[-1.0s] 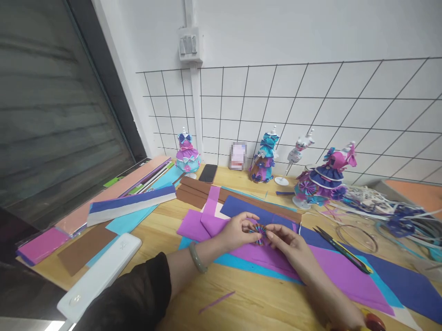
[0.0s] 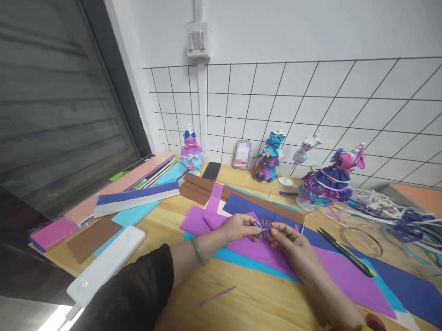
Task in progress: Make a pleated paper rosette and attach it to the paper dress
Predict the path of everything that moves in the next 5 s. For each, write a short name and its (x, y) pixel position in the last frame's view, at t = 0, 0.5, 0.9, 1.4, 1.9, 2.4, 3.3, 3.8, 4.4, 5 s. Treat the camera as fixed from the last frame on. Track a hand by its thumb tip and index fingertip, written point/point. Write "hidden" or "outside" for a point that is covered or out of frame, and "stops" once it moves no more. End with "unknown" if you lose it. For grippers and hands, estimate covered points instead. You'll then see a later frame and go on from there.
pleated multicolor paper rosette: (265, 229) (266, 231) (264, 229) (263, 229) (263, 228) (290, 217) (336, 200) (365, 189) (348, 188) (346, 184)
left hand: (264, 231)/(263, 231) (266, 230)/(265, 234) (265, 230)/(262, 235) (266, 231)/(262, 237) (267, 232)/(262, 236) (263, 224)/(259, 231) (282, 234)/(275, 237) (347, 202)/(341, 202) (342, 187)/(339, 191) (333, 185)/(332, 190)
right hand: (273, 230)/(269, 225) (270, 230)/(267, 233) (272, 227)/(264, 231) (268, 229)/(263, 237) (269, 231)/(266, 235) (299, 223)/(293, 220) (351, 207)/(343, 207) (377, 197)/(370, 194) (362, 194)/(356, 192) (358, 183)/(351, 182)

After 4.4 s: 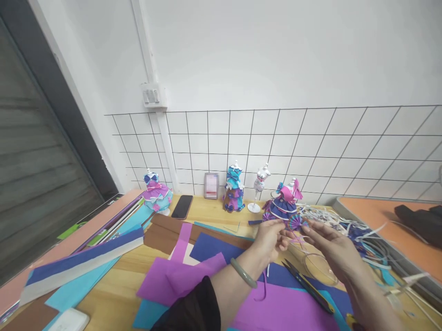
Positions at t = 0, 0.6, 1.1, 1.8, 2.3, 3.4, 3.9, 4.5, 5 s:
pleated multicolor paper rosette: (295, 222) (292, 218) (288, 215) (288, 208) (284, 213) (277, 211) (278, 212) (276, 209) (276, 208)
left hand: (288, 224)/(288, 225) (283, 220)/(284, 224) (282, 218)/(282, 221) (278, 217)/(276, 216) (282, 214)/(279, 218) (280, 216)/(279, 222) (280, 215)/(281, 221) stops
right hand: (304, 229)/(302, 224) (299, 217)/(297, 215) (293, 214)/(295, 211) (295, 212)/(295, 210) (292, 214)/(292, 212) (284, 214)/(286, 212) stops

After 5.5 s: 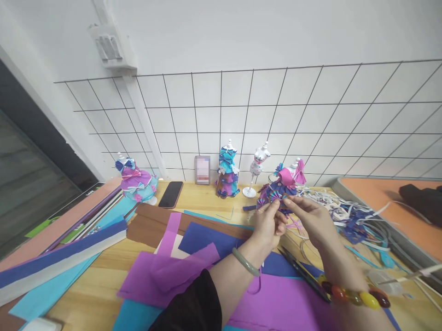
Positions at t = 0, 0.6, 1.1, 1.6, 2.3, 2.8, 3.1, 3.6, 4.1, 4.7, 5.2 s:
thin purple paper scrap: (260, 280) (260, 280) (260, 280) (260, 280) (260, 280) (260, 280) (260, 280) (260, 280) (243, 264) (228, 249) (234, 253)
left hand: (279, 200)/(282, 209) (278, 202)/(282, 209) (279, 201)/(282, 210) (279, 202)/(280, 211) (277, 213)/(279, 214) (267, 237)/(271, 242) (249, 247)/(251, 245) (200, 242)/(202, 238) (200, 260)/(200, 256) (198, 253)/(201, 241) (198, 255)/(202, 239)
right hand: (285, 203)/(285, 200) (284, 203)/(285, 201) (282, 203)/(284, 202) (286, 203)/(286, 201) (323, 195)/(318, 196) unknown

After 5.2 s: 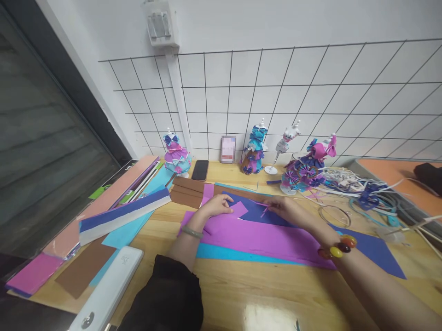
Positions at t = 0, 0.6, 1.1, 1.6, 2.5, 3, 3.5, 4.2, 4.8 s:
thin purple paper scrap: (265, 211) (257, 197) (251, 187) (255, 186) (281, 220) (279, 219) (273, 219) (277, 227) (277, 228)
left hand: (234, 213)/(233, 203) (234, 212)/(234, 204) (234, 212)/(233, 204) (234, 212)/(233, 204) (287, 235)/(293, 229) (281, 227)/(277, 233) (280, 228)/(268, 229) (282, 233)/(274, 234) (278, 223)/(268, 233)

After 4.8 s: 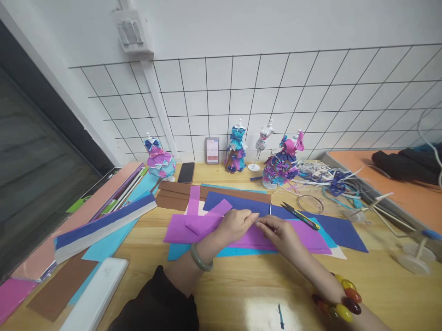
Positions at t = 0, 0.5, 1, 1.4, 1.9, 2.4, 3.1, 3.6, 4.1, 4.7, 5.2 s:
left hand: (257, 216)/(250, 227) (261, 221)/(256, 223) (257, 218)/(256, 214) (252, 212)/(254, 204) (253, 208)/(264, 218) (256, 216)/(257, 218) (262, 218)/(262, 231) (267, 233)/(260, 233) (269, 237)/(265, 251) (269, 228)/(264, 245) (235, 204)/(235, 207)
right hand: (257, 225)/(255, 231) (260, 224)/(256, 227) (257, 222)/(251, 221) (253, 218)/(249, 216) (259, 215)/(251, 213) (254, 223)/(246, 213) (261, 223)/(264, 229) (260, 234)/(254, 231) (260, 241)/(266, 246) (263, 234)/(261, 241) (314, 183)/(316, 174)

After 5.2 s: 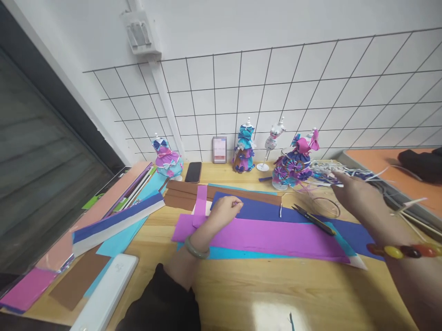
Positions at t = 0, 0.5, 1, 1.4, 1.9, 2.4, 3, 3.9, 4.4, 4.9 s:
short purple paper sheet: (204, 220) (214, 219) (224, 232) (253, 250) (264, 267) (264, 238) stops
long narrow purple paper strip: (201, 200) (201, 200) (197, 199) (205, 212) (209, 215) (218, 221) hidden hidden hidden hidden
light blue paper strip: (240, 189) (240, 189) (240, 189) (240, 189) (240, 189) (240, 189) (241, 187) (272, 237) (266, 251) (261, 269)
left hand: (243, 205)/(244, 208) (220, 216)/(215, 214) (239, 226)/(236, 222) (264, 250)/(259, 244) (270, 262)/(275, 262) (247, 247)/(254, 231) (232, 227)/(234, 215) (276, 252)/(280, 222) (249, 252)/(246, 248) (243, 267)/(243, 260)
right hand: (330, 185)/(332, 174) (267, 238)/(260, 234) (265, 227)/(267, 203) (271, 254)/(256, 236) (280, 260)/(269, 260) (289, 237)/(295, 243) (263, 188)/(263, 194) (290, 235)/(283, 229) (293, 253)/(285, 249) (293, 262)/(284, 248)

